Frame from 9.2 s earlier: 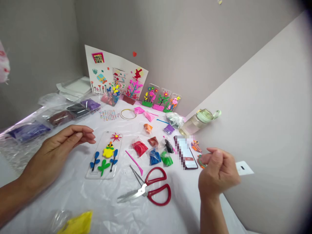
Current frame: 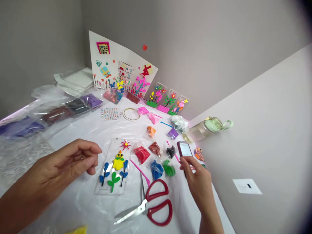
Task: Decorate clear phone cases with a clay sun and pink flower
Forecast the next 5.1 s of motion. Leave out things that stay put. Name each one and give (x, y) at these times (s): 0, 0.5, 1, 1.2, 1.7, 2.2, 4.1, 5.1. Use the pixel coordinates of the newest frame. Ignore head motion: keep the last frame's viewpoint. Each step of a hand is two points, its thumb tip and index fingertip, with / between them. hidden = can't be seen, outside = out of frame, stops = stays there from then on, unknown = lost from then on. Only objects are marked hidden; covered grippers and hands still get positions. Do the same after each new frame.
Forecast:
bag of bright pink clay: (143, 111) (143, 111) (143, 111) (143, 111) (131, 118) (118, 169) (176, 130) (163, 135)
bag of yellow clay: (78, 231) (78, 231) (78, 231) (78, 231) (78, 231) (78, 231) (78, 231) outside
lump of pink clay: hidden hidden hidden hidden hidden hidden (73, 174) (69, 134)
right hand: (181, 159)/(179, 163) (182, 138)/(180, 134) (170, 125)/(167, 123) (153, 114)/(147, 106) (132, 123)/(127, 115) (117, 173)/(112, 155) (176, 128)/(177, 124) outside

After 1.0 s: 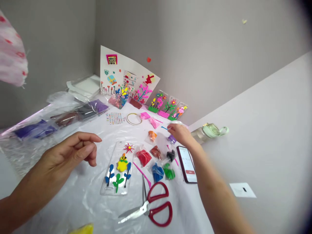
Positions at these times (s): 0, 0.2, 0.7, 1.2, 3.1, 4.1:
bag of bright pink clay: (145, 116) (145, 116) (136, 124) (125, 168) (177, 134) (164, 139)
bag of yellow clay: (83, 229) (83, 229) (83, 229) (83, 229) (83, 229) outside
lump of pink clay: hidden hidden hidden hidden (89, 171) (85, 136)
left hand: (91, 145)/(95, 142) (96, 145)/(98, 143) (98, 152)/(103, 149) (110, 168)/(113, 168) (95, 151)/(83, 179) (91, 133)/(87, 136)
right hand: (170, 130)/(167, 128) (154, 119)/(149, 111) (136, 128)/(132, 120) (124, 172)/(121, 156) (177, 133)/(177, 129) outside

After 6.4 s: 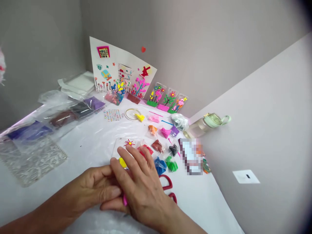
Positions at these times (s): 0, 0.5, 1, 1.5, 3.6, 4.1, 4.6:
lump of pink clay: (125, 201) (127, 185) (125, 181) (129, 191) hidden (118, 199) (118, 199)
tiny piece of pink clay: hidden hidden hidden (121, 183) (104, 148) hidden hidden
left hand: (124, 188)/(133, 179) (125, 183)/(123, 180) (123, 186)/(122, 187) (122, 183)/(120, 191) (107, 148)/(103, 148) (100, 142)/(92, 157) (76, 161)/(85, 154)
right hand: (101, 202)/(111, 162) (128, 190)/(126, 182) (126, 185)/(125, 178) (125, 189)/(119, 184) unknown

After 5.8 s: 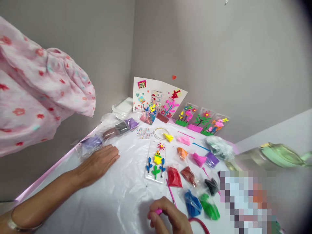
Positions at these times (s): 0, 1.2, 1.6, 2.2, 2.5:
textured clear phone case: hidden (128, 196) (122, 194) (134, 196) (133, 195)
tiny piece of pink clay: hidden (143, 175) (122, 165) (133, 175) (125, 175)
left hand: (118, 154)/(112, 162) (141, 174)/(142, 180) (126, 164)/(122, 172) (133, 175)/(131, 182) (131, 173)/(122, 183)

